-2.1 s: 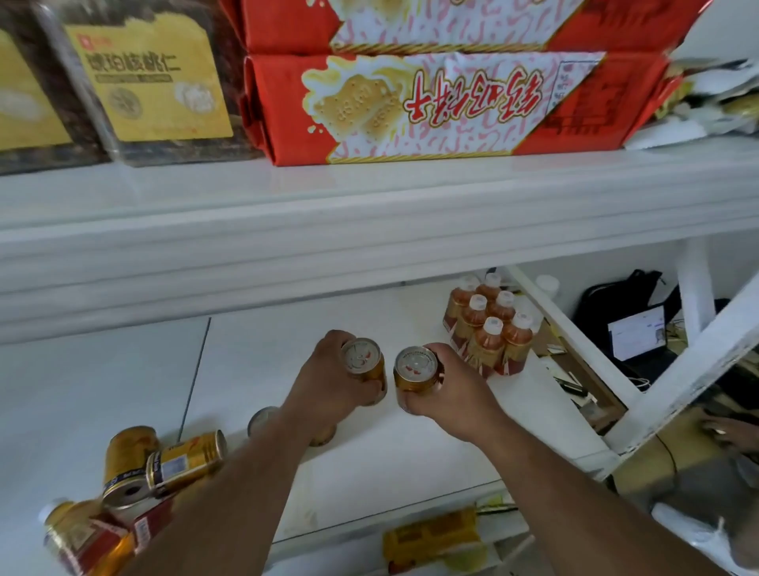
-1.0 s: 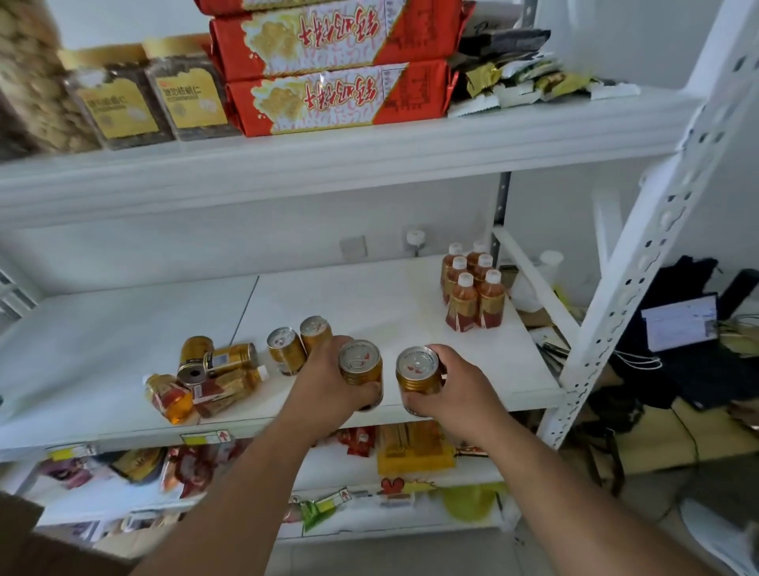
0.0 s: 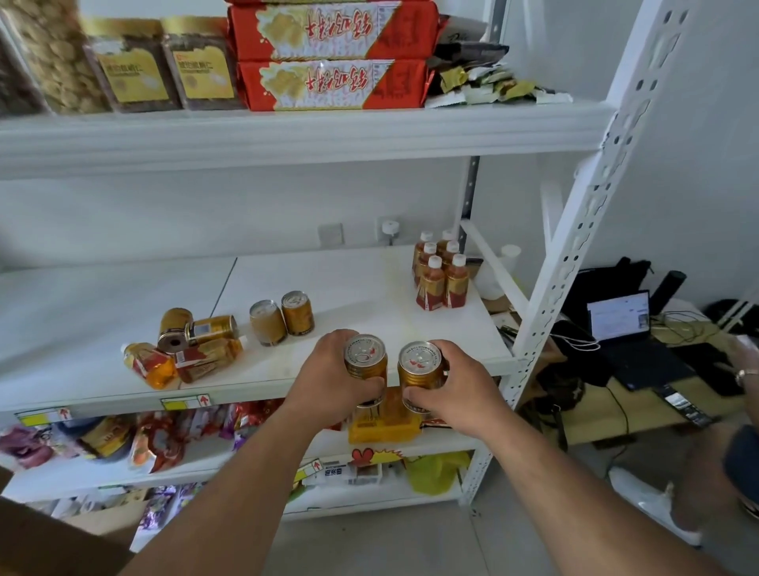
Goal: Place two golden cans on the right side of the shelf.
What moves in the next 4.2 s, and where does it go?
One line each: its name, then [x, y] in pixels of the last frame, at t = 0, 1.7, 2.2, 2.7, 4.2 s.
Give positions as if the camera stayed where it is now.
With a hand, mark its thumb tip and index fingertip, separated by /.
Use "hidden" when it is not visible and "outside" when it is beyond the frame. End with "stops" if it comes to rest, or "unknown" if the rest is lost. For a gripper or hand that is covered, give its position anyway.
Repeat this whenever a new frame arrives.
golden can: [366, 367] [361, 267] [365, 268] stops
golden can: [421, 373] [385, 265] [388, 265] stops
left hand: [384, 384]/[365, 341] [367, 271]/[362, 263] unknown
right hand: [403, 392]/[421, 346] [377, 274]/[386, 267] unknown

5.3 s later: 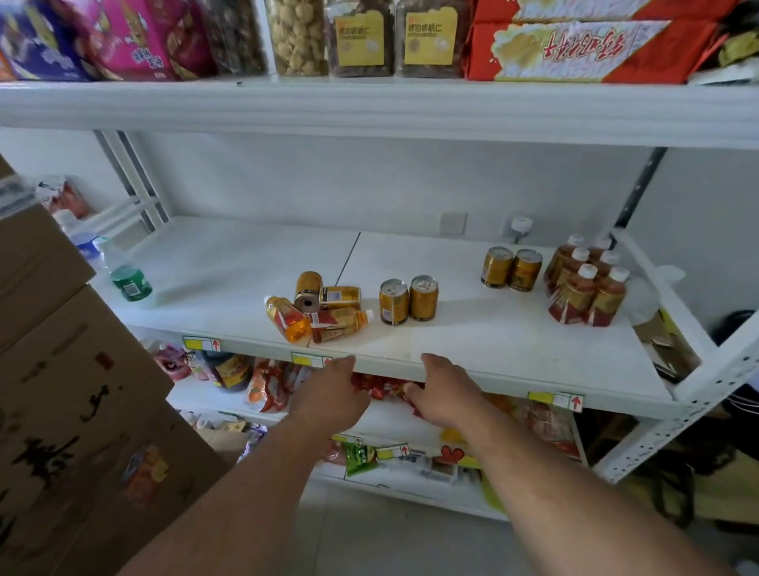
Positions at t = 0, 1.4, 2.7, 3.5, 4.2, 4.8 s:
golden can: [394, 302] [396, 299] [415, 285] [475, 326] [499, 359] [547, 335]
golden can: [423, 298] [423, 298] [450, 289] [525, 337] [562, 379] [604, 351]
left hand: [367, 391]/[352, 353] [403, 302]/[389, 283] [422, 292]/[412, 267] [502, 340]/[481, 304] [528, 379]/[505, 334] [582, 351]/[556, 309]
right hand: [405, 382]/[422, 358] [414, 309]/[431, 292] [435, 295]/[452, 277] [513, 348]/[529, 318] [543, 391]/[570, 358] [590, 365]/[603, 332]

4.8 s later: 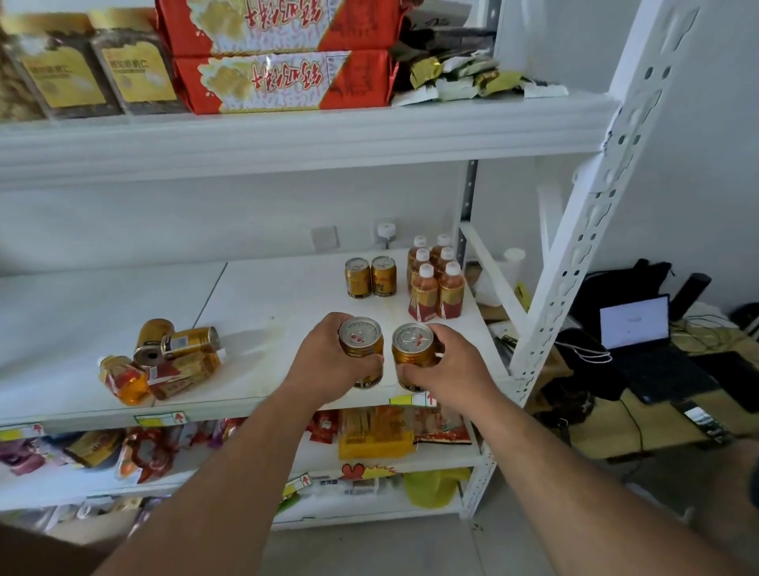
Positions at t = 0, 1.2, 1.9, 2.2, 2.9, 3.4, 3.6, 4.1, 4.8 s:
golden can: [362, 348] [349, 298] [358, 292] stops
golden can: [414, 353] [378, 291] [383, 287] stops
left hand: [383, 361]/[358, 323] [356, 303]/[346, 282] [367, 298]/[354, 278] [367, 299]/[355, 277] [353, 304]/[331, 282] [340, 325]/[319, 305] [336, 343]/[312, 321] [294, 401]/[263, 375] [108, 485]/[93, 456]
right hand: [397, 371]/[411, 334] [365, 304]/[375, 288] [371, 300]/[383, 292] [372, 301]/[386, 286] [371, 301]/[386, 293] [351, 327]/[370, 307] [349, 339]/[364, 314] [306, 396]/[323, 363] [133, 469]/[171, 439]

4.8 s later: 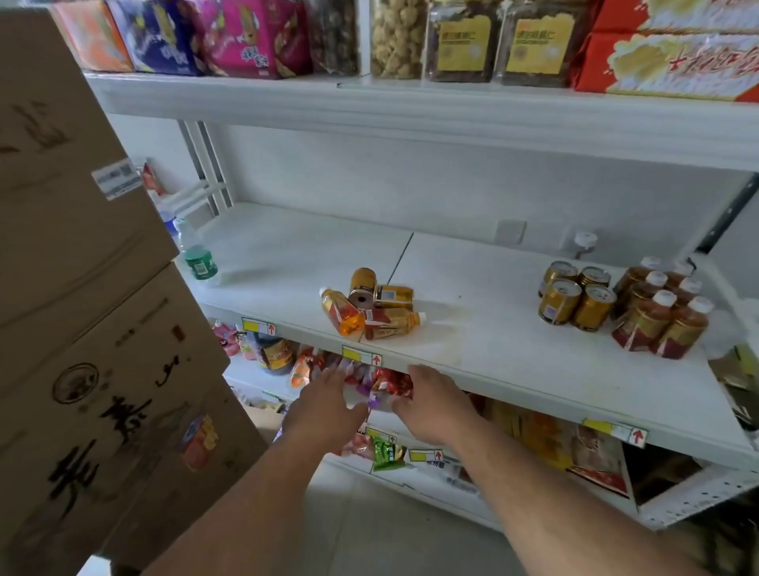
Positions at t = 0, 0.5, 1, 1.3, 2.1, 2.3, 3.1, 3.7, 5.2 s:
golden can: [363, 287] [363, 287] [363, 287] [363, 287] [365, 279] [363, 280] [365, 270] [385, 248] [528, 380]
golden can: [394, 297] [394, 297] [394, 297] [394, 297] [392, 286] [390, 287] [400, 278] [429, 261] [598, 423]
left hand: [369, 400]/[347, 370] [367, 341]/[349, 321] [362, 287]/[350, 281] [357, 271]/[347, 278] [371, 269]/[351, 278] [368, 272]/[351, 279] [373, 267]/[357, 274] [397, 251]/[384, 243] [554, 405]/[521, 352]
right hand: [388, 395]/[406, 380] [393, 325]/[407, 321] [403, 286]/[410, 297] [402, 279]/[412, 290] [393, 265]/[414, 283] [395, 269]/[402, 280] [384, 267]/[407, 274] [412, 256]/[432, 250] [570, 417]/[602, 399]

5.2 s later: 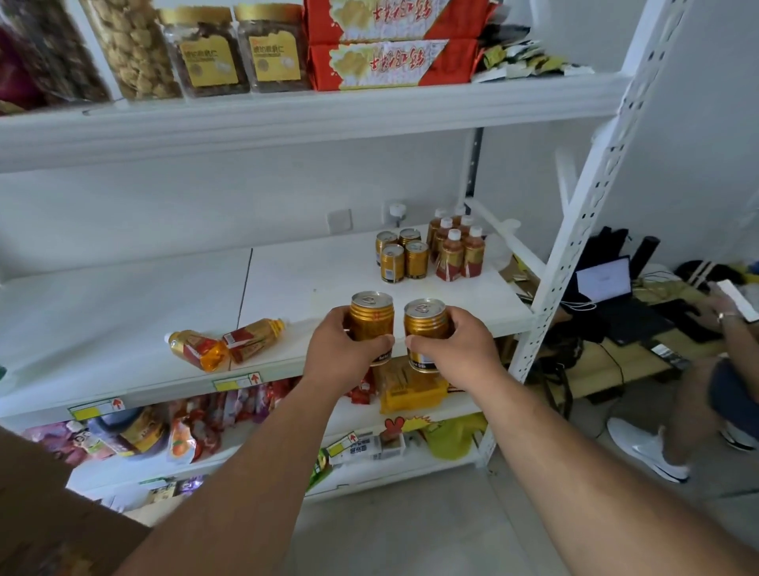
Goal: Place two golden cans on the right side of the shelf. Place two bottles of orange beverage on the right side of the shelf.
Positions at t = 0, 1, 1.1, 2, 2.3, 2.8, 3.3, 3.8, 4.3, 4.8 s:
golden can: [371, 325] [407, 275] [403, 274] [399, 271] [397, 273] stops
golden can: [427, 334] [448, 275] [442, 272] [425, 269] stops
left hand: [392, 334]/[360, 307] [423, 282]/[399, 265] [418, 280]/[396, 264] [413, 279]/[394, 266] [411, 281]/[391, 268] [409, 283]/[385, 269] [397, 292]/[373, 272] [407, 317]/[376, 295] [381, 374]/[339, 352] [290, 425]/[251, 402]
right hand: [406, 337]/[424, 316] [436, 279]/[448, 259] [430, 276]/[442, 256] [414, 278]/[423, 260] [413, 277]/[423, 260] [416, 276]/[429, 262] [417, 293]/[429, 282] [421, 311]/[421, 287] [387, 358]/[384, 340] [303, 415]/[311, 375]

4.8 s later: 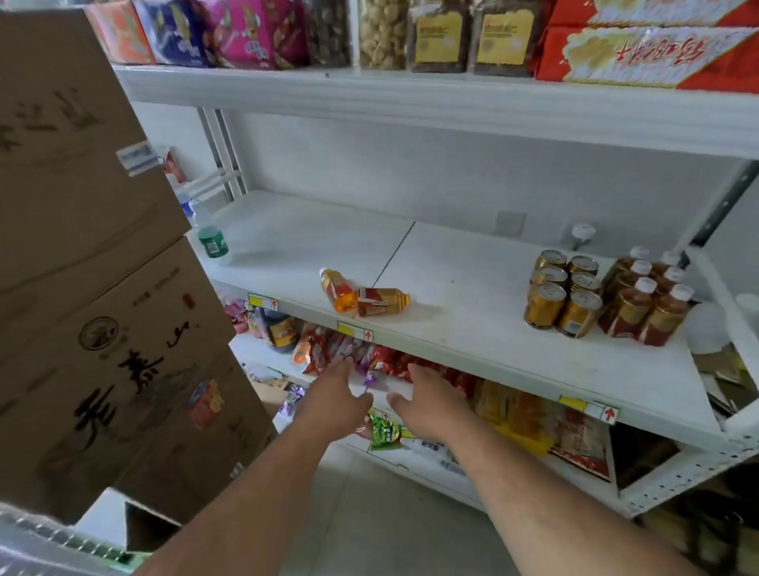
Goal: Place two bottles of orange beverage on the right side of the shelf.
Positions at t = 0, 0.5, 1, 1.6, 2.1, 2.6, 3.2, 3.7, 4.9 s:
orange beverage bottle: [338, 291] [338, 291] [338, 291] [338, 287] [349, 290] [348, 294] [357, 275] [380, 272] [463, 384]
orange beverage bottle: [383, 302] [383, 302] [383, 302] [379, 298] [379, 295] [378, 292] [394, 275] [419, 269] [529, 398]
left hand: [373, 392]/[354, 354] [342, 368]/[326, 340] [352, 315]/[347, 306] [343, 275]/[334, 285] [351, 274]/[340, 278] [352, 274]/[338, 283] [355, 263]/[344, 267] [382, 264]/[372, 260] [474, 400]/[457, 374]
right hand: [388, 389]/[411, 359] [358, 362]/[384, 344] [379, 307]/[400, 315] [378, 277]/[391, 292] [375, 275]/[387, 286] [367, 269]/[381, 283] [379, 262]/[392, 265] [405, 256]/[423, 254] [510, 389]/[533, 378]

